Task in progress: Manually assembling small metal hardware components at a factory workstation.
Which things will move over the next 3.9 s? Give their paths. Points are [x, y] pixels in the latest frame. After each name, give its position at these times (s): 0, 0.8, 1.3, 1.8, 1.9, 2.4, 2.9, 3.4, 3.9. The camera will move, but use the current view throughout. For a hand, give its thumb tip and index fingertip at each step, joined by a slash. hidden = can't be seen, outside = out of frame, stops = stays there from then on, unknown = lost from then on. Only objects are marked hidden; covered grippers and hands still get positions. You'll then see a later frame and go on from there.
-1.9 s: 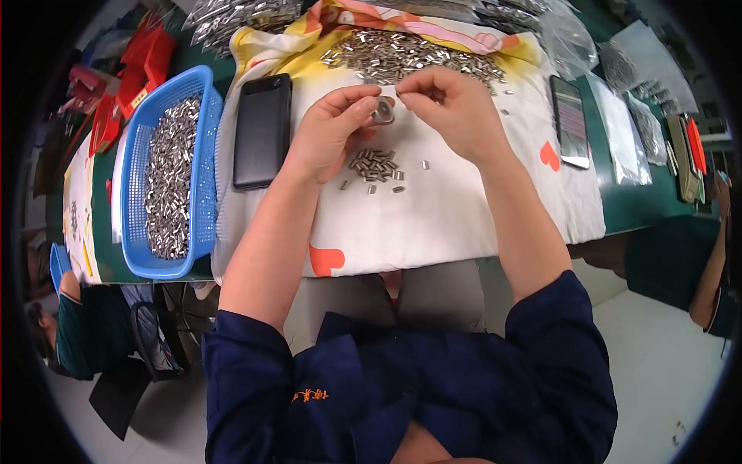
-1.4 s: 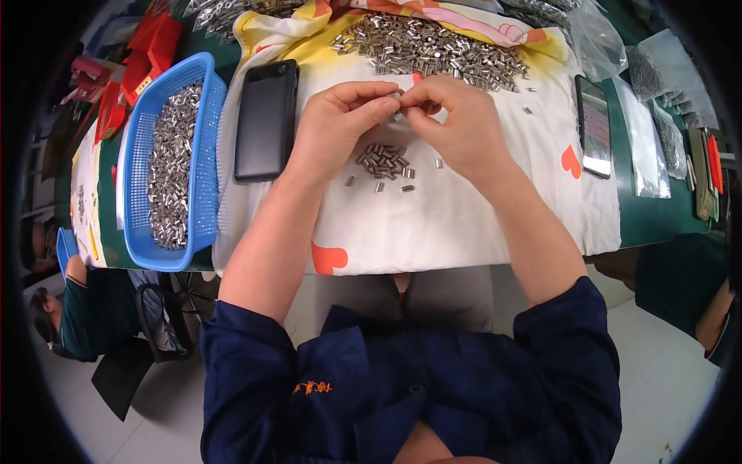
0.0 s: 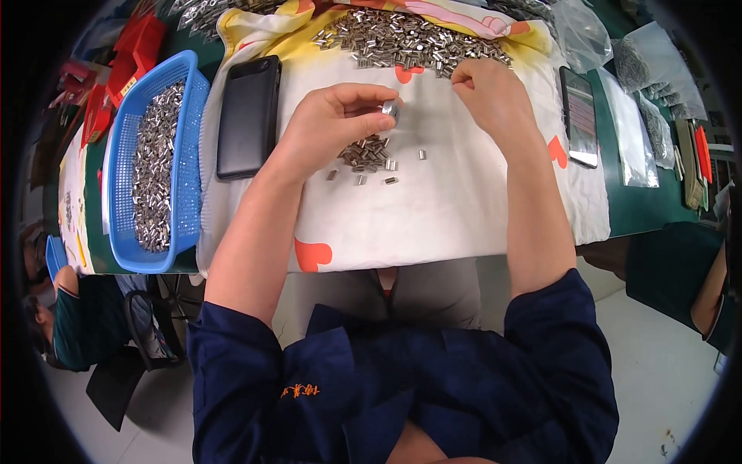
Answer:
round metal ring gauge: [390, 110] [383, 102] [384, 107] [412, 99] [415, 97] [414, 98] [413, 95] [400, 87] [403, 90]
small metal sleeve: [453, 82] [392, 106] hidden hidden hidden hidden hidden hidden hidden
small metal sleeve: hidden hidden hidden [442, 80] [442, 76] [442, 78] [436, 73] [416, 85] [414, 89]
left hand: [385, 121]/[391, 98] [382, 109]/[382, 89] [380, 121]/[383, 102] [411, 121]/[412, 100] [412, 120]/[413, 99] [412, 120]/[413, 99] [411, 116]/[412, 97] [400, 104]/[402, 84] [399, 108]/[400, 88]
right hand: [464, 82]/[462, 82] [406, 107]/[404, 101] [432, 67]/[435, 64] [451, 79]/[451, 76] [451, 78]/[450, 73] [453, 80]/[454, 73] [449, 76]/[448, 69] [423, 92]/[417, 86] [419, 94]/[417, 91]

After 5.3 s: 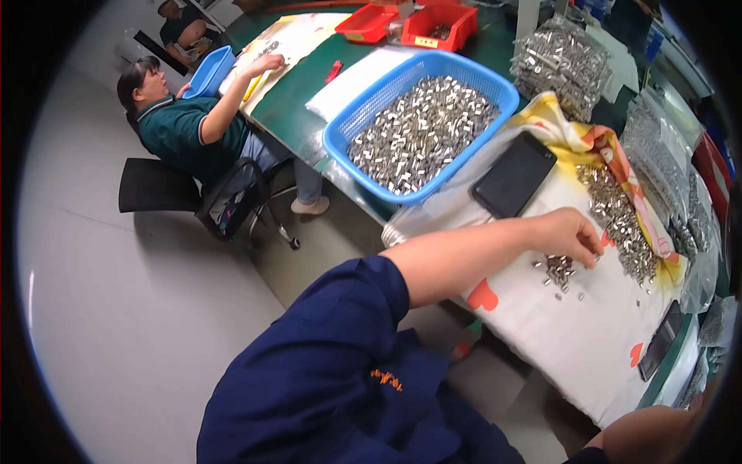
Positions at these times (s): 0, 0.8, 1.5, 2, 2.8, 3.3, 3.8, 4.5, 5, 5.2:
round metal ring gauge: [596, 258] [599, 257] [577, 243] [562, 242] [559, 240] [560, 242] [562, 244] [565, 257] [564, 254] [596, 246]
small metal sleeve: hidden hidden hidden hidden hidden hidden hidden hidden [611, 251] [601, 239]
left hand: [588, 266]/[597, 255] [594, 266]/[602, 254] [575, 251]/[579, 240] [557, 249]/[564, 239] [554, 244]/[563, 234] [555, 246]/[562, 235] [558, 250]/[566, 239] [557, 264]/[565, 252] [560, 259]/[568, 248] [591, 251]/[600, 240]

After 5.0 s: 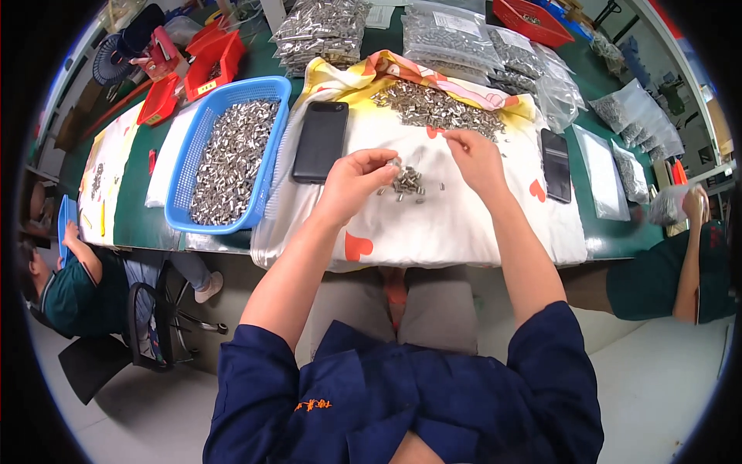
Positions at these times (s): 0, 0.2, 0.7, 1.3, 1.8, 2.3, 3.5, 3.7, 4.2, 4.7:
round metal ring gauge: [395, 164] [421, 137] [443, 158] [440, 144] [438, 135] [434, 135] [429, 165] [423, 150] [418, 137] [419, 142]
small metal sleeve: hidden hidden hidden hidden hidden hidden [442, 133] [432, 140] [433, 136] [424, 144]
left hand: [393, 169]/[396, 156] [419, 144]/[422, 131] [441, 168]/[442, 156] [441, 161]/[444, 148] [436, 148]/[435, 133] [433, 146]/[434, 135] [425, 171]/[430, 162] [421, 158]/[426, 146] [415, 141]/[417, 127] [417, 147]/[418, 136]
right hand: [452, 142]/[448, 138] [435, 124]/[435, 123] [441, 134]/[442, 132] [452, 130]/[453, 125] [459, 132]/[456, 127] [447, 142]/[444, 136] [451, 135]/[451, 130] [437, 139]/[434, 133] [438, 139]/[435, 133] [429, 149]/[430, 144]

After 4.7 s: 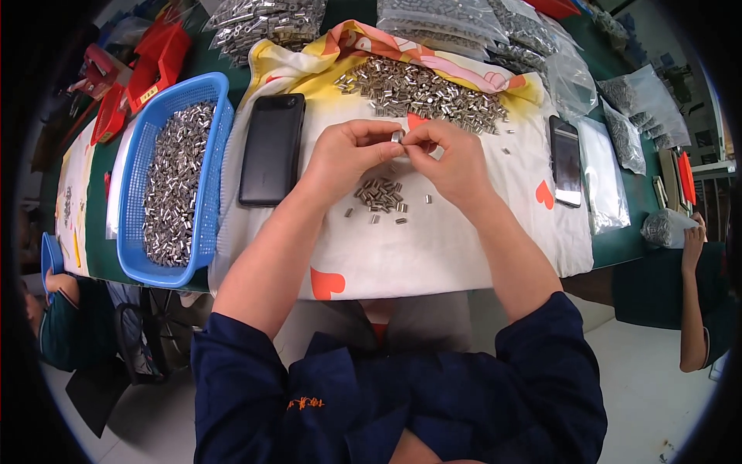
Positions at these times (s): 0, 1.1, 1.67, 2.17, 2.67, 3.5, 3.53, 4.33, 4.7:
round metal ring gauge: [399, 138] [413, 160] [409, 176] [397, 139] [396, 142] [401, 145] [401, 145] [404, 153] [399, 148]
small metal sleeve: hidden hidden [446, 113] [403, 141] hidden hidden hidden hidden hidden
left hand: [395, 146]/[397, 129] [410, 172]/[412, 153] [406, 185]/[411, 168] [393, 143]/[396, 127] [394, 149]/[396, 132] [397, 148]/[400, 132] [397, 149]/[400, 132] [400, 160]/[403, 145] [395, 158]/[398, 143]
right hand: [412, 149]/[413, 142] [443, 118]/[443, 114] [454, 118]/[452, 113] [410, 145]/[411, 137] [425, 140]/[422, 135] [423, 149]/[416, 141] [420, 151]/[415, 143] [513, 146]/[513, 140] [473, 137]/[472, 134]

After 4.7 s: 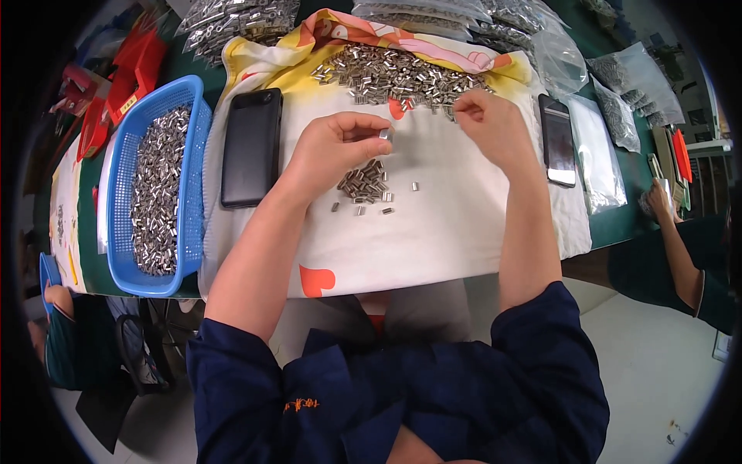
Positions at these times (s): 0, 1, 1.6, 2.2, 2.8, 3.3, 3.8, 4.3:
round metal ring gauge: [385, 135] [389, 135] [394, 147] [389, 132] [388, 136] [391, 140] [389, 135] [387, 130]
small metal sleeve: [453, 110] [395, 135] hidden hidden hidden hidden hidden hidden
small metal sleeve: hidden hidden hidden hidden hidden hidden [435, 113] [393, 131]
left hand: [381, 145]/[384, 130] [387, 140]/[388, 124] [392, 157]/[397, 140] [384, 136]/[387, 121] [384, 142]/[387, 127] [388, 148]/[391, 132] [387, 142]/[390, 127] [383, 134]/[386, 119]
right hand: [463, 120]/[461, 116] [408, 131]/[405, 125] [454, 123]/[454, 122] [406, 137]/[403, 131] [404, 138]/[400, 128] [441, 119]/[441, 118] [448, 113]/[442, 110] [407, 135]/[403, 130]

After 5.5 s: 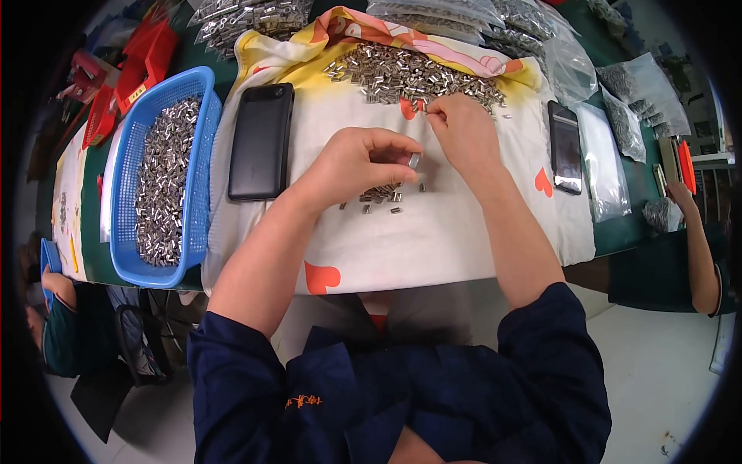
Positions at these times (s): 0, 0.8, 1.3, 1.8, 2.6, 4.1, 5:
round metal ring gauge: [414, 161] [396, 131] [409, 156] [398, 130] [406, 146] [399, 149] [417, 185]
small metal sleeve: [424, 111] [401, 133] hidden hidden hidden hidden hidden
left hand: [405, 176]/[415, 153] [395, 140]/[396, 120] [408, 169]/[413, 150] [394, 141]/[398, 119] [406, 158]/[408, 138] [399, 161]/[401, 144] [412, 199]/[422, 176]
right hand: [431, 116]/[434, 109] [415, 135]/[416, 131] [421, 120]/[421, 115] [414, 138]/[415, 133] [433, 112]/[431, 106] [415, 141]/[416, 127] [411, 86]/[402, 67]

